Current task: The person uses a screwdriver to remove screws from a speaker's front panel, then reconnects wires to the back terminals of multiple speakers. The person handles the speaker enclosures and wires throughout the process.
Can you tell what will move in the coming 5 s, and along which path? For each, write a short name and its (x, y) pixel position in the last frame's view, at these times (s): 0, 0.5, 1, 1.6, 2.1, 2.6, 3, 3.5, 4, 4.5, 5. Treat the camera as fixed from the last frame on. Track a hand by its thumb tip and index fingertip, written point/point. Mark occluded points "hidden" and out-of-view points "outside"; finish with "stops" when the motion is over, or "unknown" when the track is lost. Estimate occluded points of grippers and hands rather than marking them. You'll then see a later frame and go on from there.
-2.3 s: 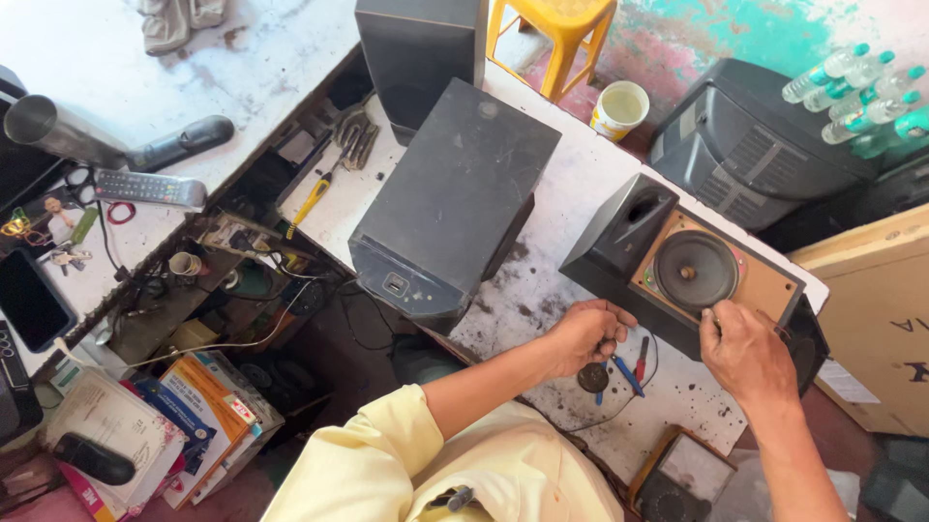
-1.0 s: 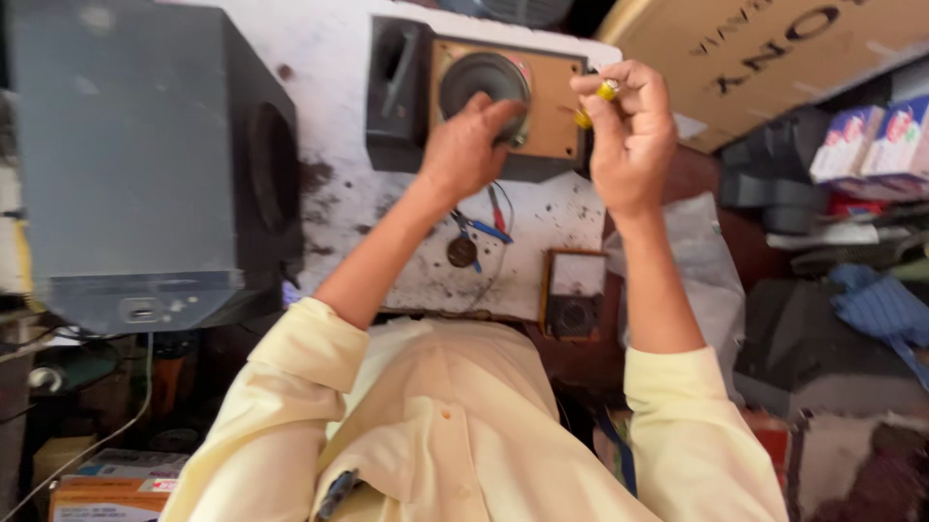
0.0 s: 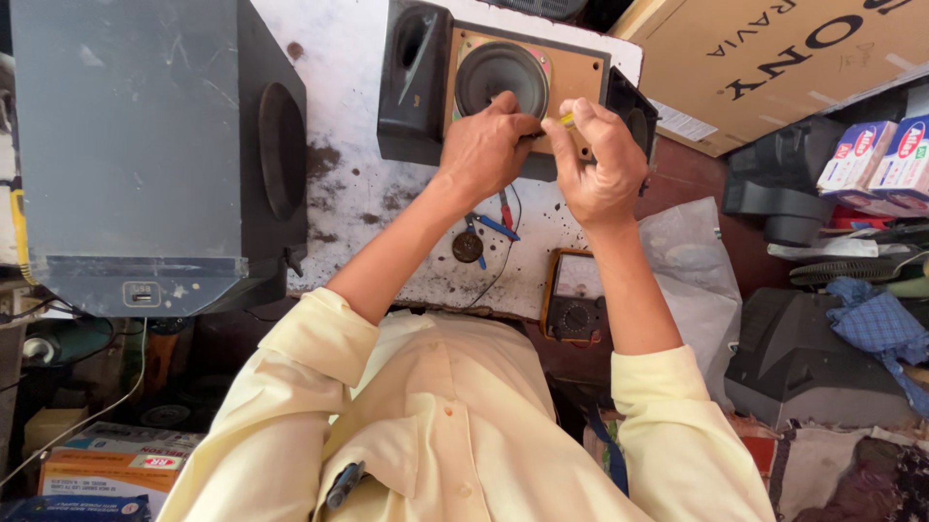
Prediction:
yellow-handled screwdriver: (566, 120) (551, 119) (567, 127) (548, 121) (557, 129) (551, 127) (561, 130) (561, 119) (553, 133) (545, 125) (557, 126)
right hand: (550, 122)/(576, 107) (554, 108)/(565, 115) (580, 97)/(602, 117) (568, 104)/(579, 109) (564, 97)/(593, 126) (563, 106)/(578, 114) (577, 99)/(597, 126) (559, 113)/(583, 115) (569, 102)/(592, 131) (564, 111)/(577, 129) (577, 91)/(599, 131)

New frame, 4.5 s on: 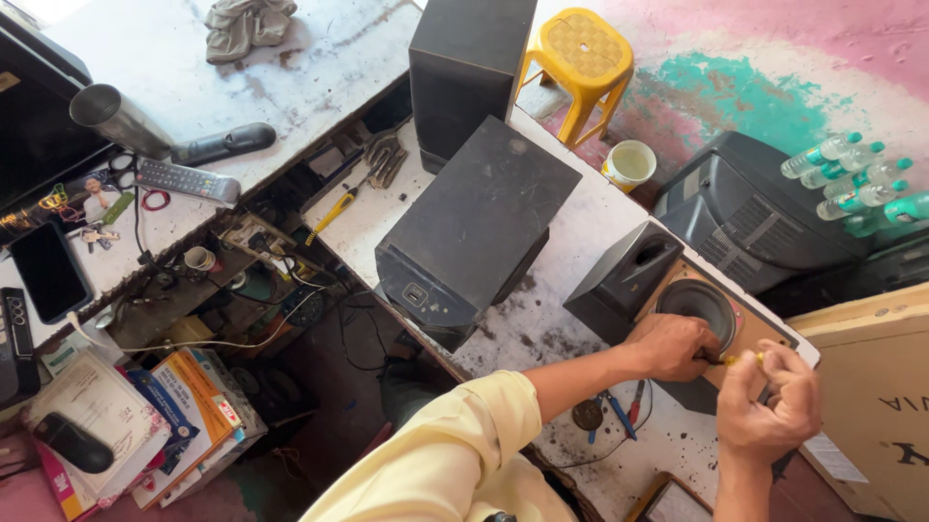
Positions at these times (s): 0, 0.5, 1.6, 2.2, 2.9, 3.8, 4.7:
yellow-handled screwdriver: (732, 360) (741, 366) (767, 369) (755, 368) (776, 387) (731, 320) (701, 280)
left hand: (704, 363)/(713, 357) (703, 363)/(710, 357) (657, 343)/(671, 329) (640, 355)/(641, 359) (659, 357)/(665, 353) (673, 308)/(671, 298) (656, 299)/(652, 296)
right hand: (754, 359)/(760, 378) (772, 351)/(780, 391) (765, 360)/(786, 372) (776, 353)/(785, 372) (796, 378)/(818, 364) (701, 307)/(696, 308) (693, 277)/(701, 270)

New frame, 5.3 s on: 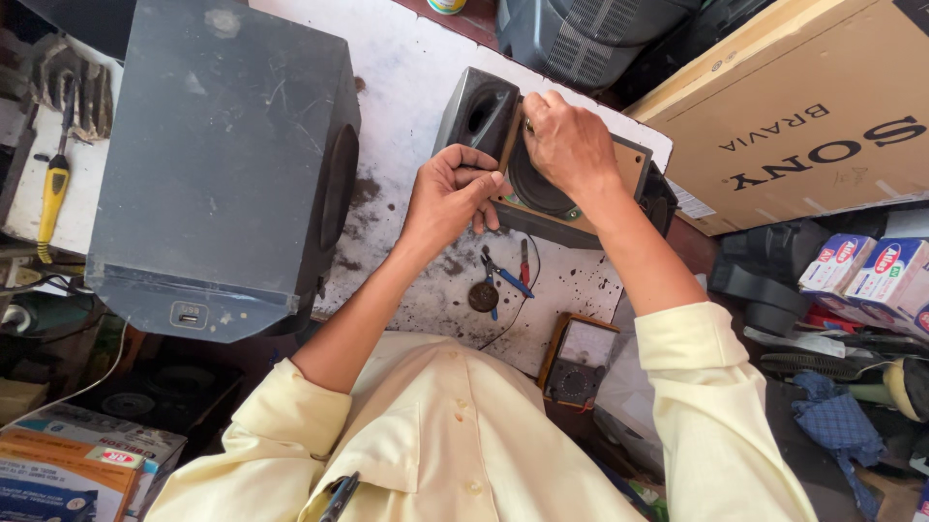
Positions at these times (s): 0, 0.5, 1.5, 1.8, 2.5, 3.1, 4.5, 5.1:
yellow-handled screwdriver: (528, 126) (597, 71) (564, 96) (571, 91) (556, 107) (548, 102) (557, 93) (555, 101)
left hand: (496, 174)/(493, 169) (504, 145)/(504, 111) (527, 115)/(538, 107) (527, 115)/(538, 109) (528, 117)/(534, 110) (533, 122)/(537, 111) (521, 123)/(535, 112) (521, 123)/(531, 115)
right hand: (527, 126)/(535, 112) (578, 80)/(582, 57) (563, 86)/(567, 71) (553, 84)/(575, 61) (567, 65)/(587, 87) (559, 63)/(578, 77) (552, 77)/(576, 92) (565, 75)/(583, 85)

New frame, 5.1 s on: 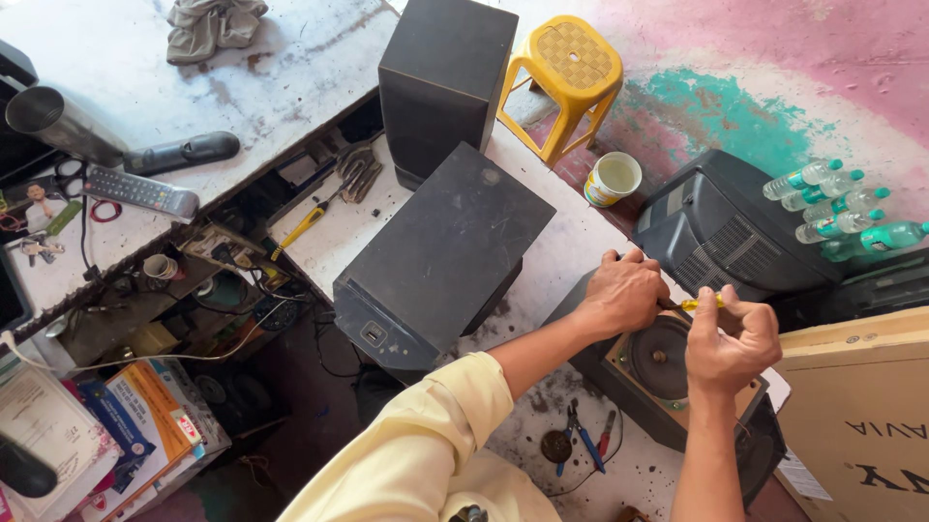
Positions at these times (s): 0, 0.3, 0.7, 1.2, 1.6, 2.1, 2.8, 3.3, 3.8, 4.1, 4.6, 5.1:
yellow-handled screwdriver: (691, 304) (686, 294) (684, 292) (687, 306) (683, 305) (689, 312) (685, 309) (687, 307) (686, 304) (715, 302) (697, 306) (706, 312)
left hand: (654, 310)/(664, 307) (656, 306)/(667, 305) (663, 314)/(662, 306) (662, 313)/(665, 306) (663, 314)/(668, 308) (661, 313)/(664, 308) (664, 316)/(665, 309) (662, 312)/(663, 307) (669, 316)/(666, 308) (652, 303)/(667, 298) (650, 288)/(667, 281) (653, 287)/(665, 283)
right hand: (706, 289)/(720, 302) (690, 286)/(698, 293) (680, 285)/(689, 295) (703, 294)/(713, 307) (697, 286)/(709, 302) (706, 283)/(717, 307) (705, 288)/(716, 303) (700, 292)/(714, 309) (705, 288)/(712, 295) (708, 299)/(721, 312) (701, 292)/(714, 302) (715, 289)/(732, 307)

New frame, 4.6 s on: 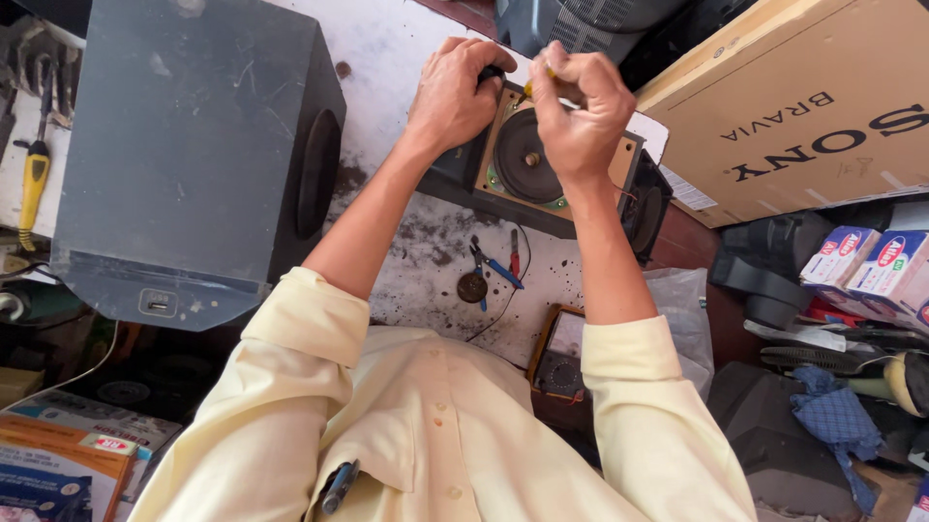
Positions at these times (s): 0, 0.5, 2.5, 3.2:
yellow-handled screwdriver: (534, 86) (547, 89) (433, 272) (444, 267)
right hand: (536, 64)/(553, 71) (551, 53)/(574, 68) (432, 286)/(429, 256) (631, 246)/(608, 237)

